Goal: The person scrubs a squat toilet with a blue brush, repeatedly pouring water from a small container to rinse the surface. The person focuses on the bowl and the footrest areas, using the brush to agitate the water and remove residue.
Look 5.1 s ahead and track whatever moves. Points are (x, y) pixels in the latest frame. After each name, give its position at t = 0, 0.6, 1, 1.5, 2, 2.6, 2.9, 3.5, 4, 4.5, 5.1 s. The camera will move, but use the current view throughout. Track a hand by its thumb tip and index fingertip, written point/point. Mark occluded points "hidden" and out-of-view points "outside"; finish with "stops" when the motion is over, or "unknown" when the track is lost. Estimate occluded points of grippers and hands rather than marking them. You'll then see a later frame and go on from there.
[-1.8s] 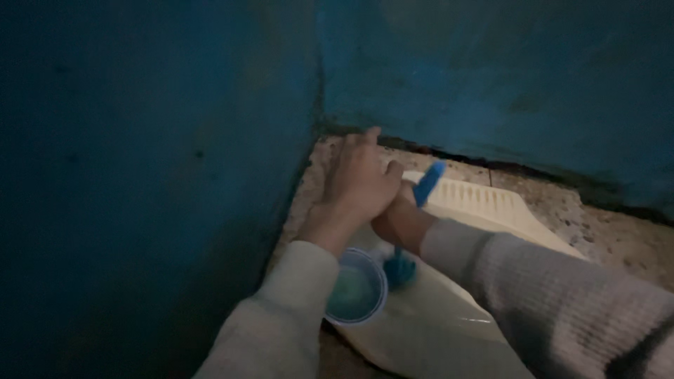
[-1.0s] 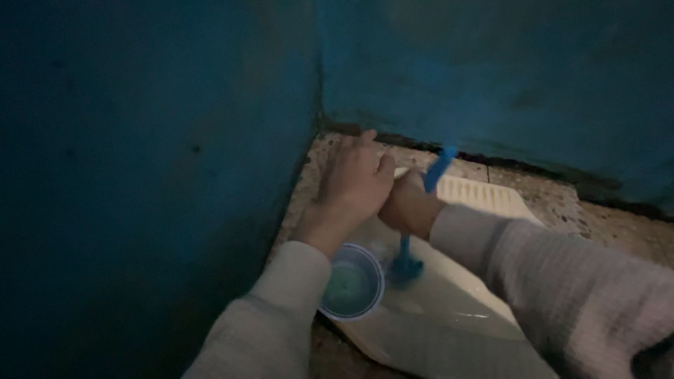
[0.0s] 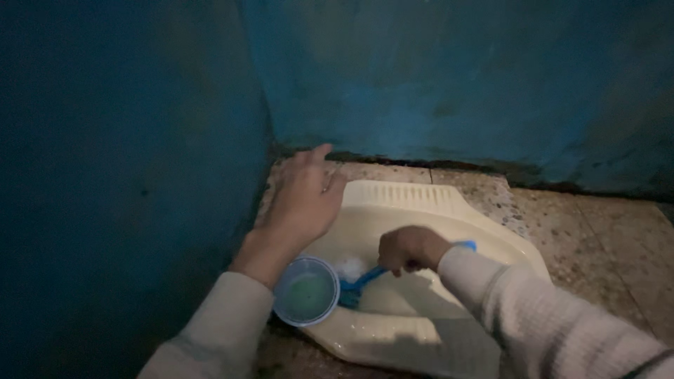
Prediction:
blue toilet brush: (400, 264) (410, 260) (418, 267) (496, 238) (416, 224) (415, 204) (485, 189) (467, 179) (523, 185) (571, 196) (542, 178)
left hand: (339, 173)/(320, 147) (346, 177)/(330, 153) (368, 180)/(355, 154) (384, 178)/(371, 149) (375, 182)/(356, 154) (370, 188)/(350, 153) (389, 184)/(368, 155) (412, 159)/(385, 125) (427, 153)/(399, 123) (463, 150)/(437, 123) (456, 149)/(426, 119)
right hand: (391, 265)/(398, 272) (399, 264)/(409, 265) (397, 271)/(407, 260) (482, 250)/(483, 243) (405, 235)/(405, 228) (402, 215)/(401, 213) (466, 190)/(465, 190) (440, 189)/(445, 183) (500, 188)/(502, 182) (544, 198)/(545, 190) (516, 176)/(512, 169)

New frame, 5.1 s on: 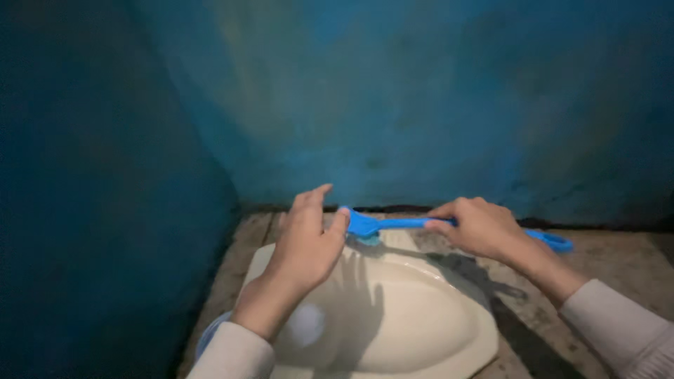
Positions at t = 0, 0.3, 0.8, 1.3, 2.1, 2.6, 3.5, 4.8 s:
blue toilet brush: (455, 225) (348, 234) (351, 240) (432, 205) (550, 199) (556, 215) (548, 263) (502, 248)
small pale blue plastic container: (225, 339) (225, 339) (225, 339) (270, 303) (433, 247) (436, 245) (393, 238) (398, 228)
left hand: (343, 211)/(326, 186) (245, 247)/(226, 222) (273, 372)/(226, 312) (305, 326)/(257, 275) (426, 285)/(402, 226) (425, 286)/(406, 220) (413, 262)/(360, 213) (418, 256)/(363, 202)
right hand: (427, 226)/(432, 219) (314, 248)/(323, 235) (318, 253)/(330, 237) (394, 212)/(407, 200) (507, 197)/(523, 192) (510, 214)/(522, 207) (511, 266)/(505, 255) (470, 250)/(466, 239)

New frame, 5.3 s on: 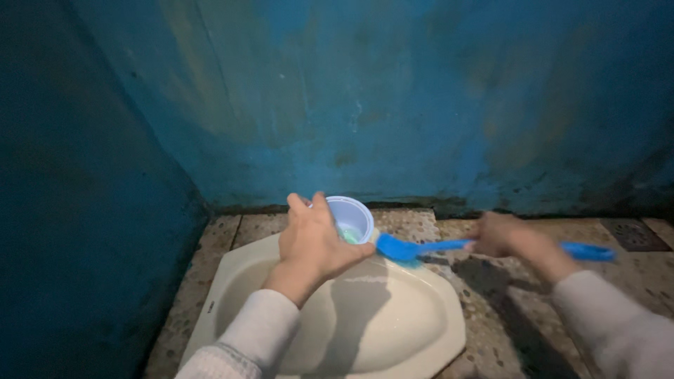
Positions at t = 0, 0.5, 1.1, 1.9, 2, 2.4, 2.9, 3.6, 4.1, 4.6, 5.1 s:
blue toilet brush: (493, 246) (506, 249) (464, 240) (425, 253) (449, 255) (423, 286) (462, 279) (402, 307) (475, 230) (452, 238) (447, 255)
small pale blue plastic container: (343, 223) (342, 228) (346, 226) (337, 238) (337, 241) (329, 242) (324, 250) (317, 258) (319, 260) (327, 256) (324, 257)
left hand: (371, 248)/(316, 193) (367, 256)/(317, 202) (373, 254)/(321, 199) (361, 267)/(310, 211) (363, 272)/(311, 216) (356, 272)/(305, 217) (347, 281)/(301, 229) (340, 291)/(291, 229) (345, 293)/(295, 233) (351, 289)/(307, 235) (347, 292)/(304, 236)
right hand: (467, 249)/(464, 238) (479, 253)/(476, 251) (438, 244)/(436, 232) (411, 267)/(407, 264) (432, 264)/(429, 262) (410, 294)/(407, 290) (447, 290)/(437, 286) (387, 315)/(388, 310) (452, 241)/(458, 241) (433, 241)/(433, 242) (431, 276)/(436, 269)

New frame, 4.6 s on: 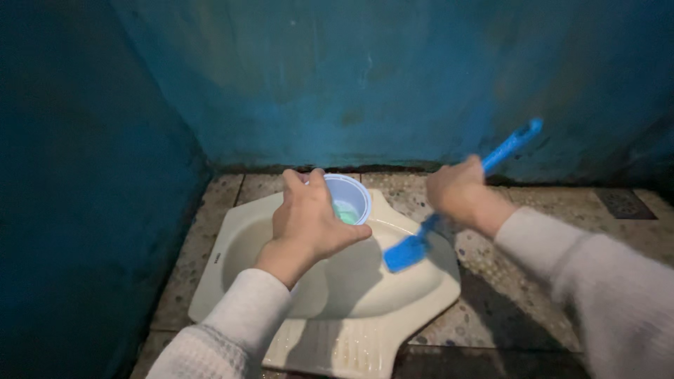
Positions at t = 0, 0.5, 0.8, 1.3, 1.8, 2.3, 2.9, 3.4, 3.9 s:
blue toilet brush: (460, 195) (454, 211) (441, 222) (453, 239) (465, 241) (468, 222) (478, 227) (479, 255) (456, 238)
right hand: (440, 197)/(440, 198) (437, 230)/(442, 224) (427, 235)/(422, 231) (436, 248)/(434, 244) (442, 253)/(432, 241) (448, 239)/(438, 231) (449, 246)/(447, 238) (449, 261)/(448, 252) (428, 250)/(427, 245)

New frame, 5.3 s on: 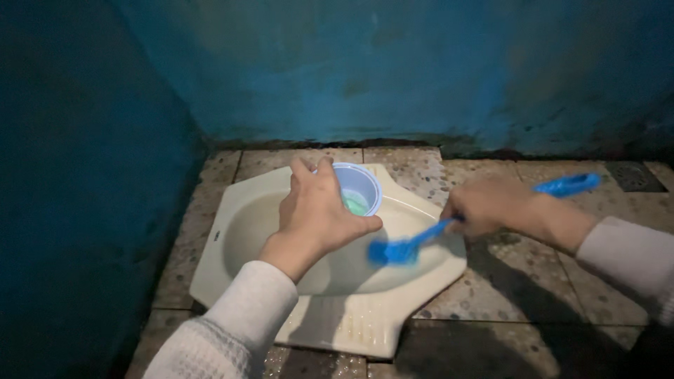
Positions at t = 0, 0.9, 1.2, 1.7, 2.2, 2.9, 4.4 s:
blue toilet brush: (479, 214) (349, 251) (358, 248) (318, 280) (327, 217) (261, 233) (398, 169)
small pale blue plastic container: (351, 192) (269, 213) (236, 230) (220, 227) (190, 233) (161, 237) (250, 201)
left hand: (375, 226)/(326, 160) (296, 244)/(234, 187) (266, 259)/(202, 205) (251, 254)/(191, 217) (228, 252)/(156, 205) (198, 263)/(116, 209) (277, 231)/(227, 182)
right hand: (456, 229)/(447, 221) (329, 260)/(333, 257) (349, 253)/(354, 263) (299, 280)/(301, 288) (309, 228)/(310, 222) (245, 254)/(250, 243) (360, 172)/(379, 169)

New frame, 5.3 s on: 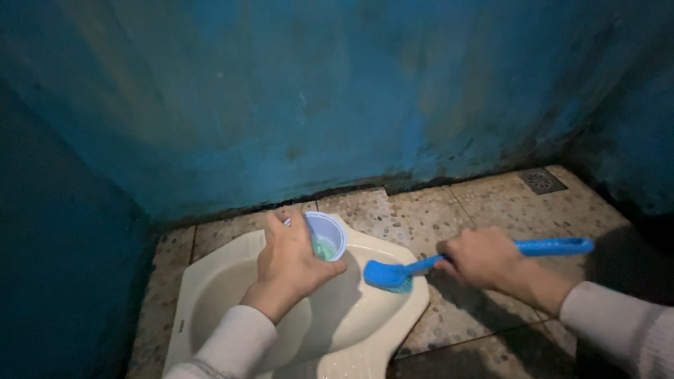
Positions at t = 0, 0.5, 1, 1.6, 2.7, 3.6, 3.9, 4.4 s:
blue toilet brush: (472, 256) (432, 258) (421, 273) (375, 255) (324, 256) (367, 196) (365, 192) (364, 188)
small pale blue plastic container: (318, 238) (314, 240) (302, 229) (276, 233) (233, 228) (224, 229) (217, 223) (239, 213)
left hand: (344, 268)/(299, 208) (338, 268)/(295, 207) (326, 256)/(280, 198) (301, 255)/(252, 205) (260, 252)/(201, 201) (254, 255)/(189, 203) (245, 252)/(176, 195) (263, 238)/(199, 188)
right hand: (442, 266)/(452, 259) (426, 260)/(417, 241) (399, 247)/(405, 250) (361, 242)/(360, 234) (315, 248)/(305, 228) (344, 217)/(343, 212) (338, 209)/(337, 204) (329, 205)/(328, 200)

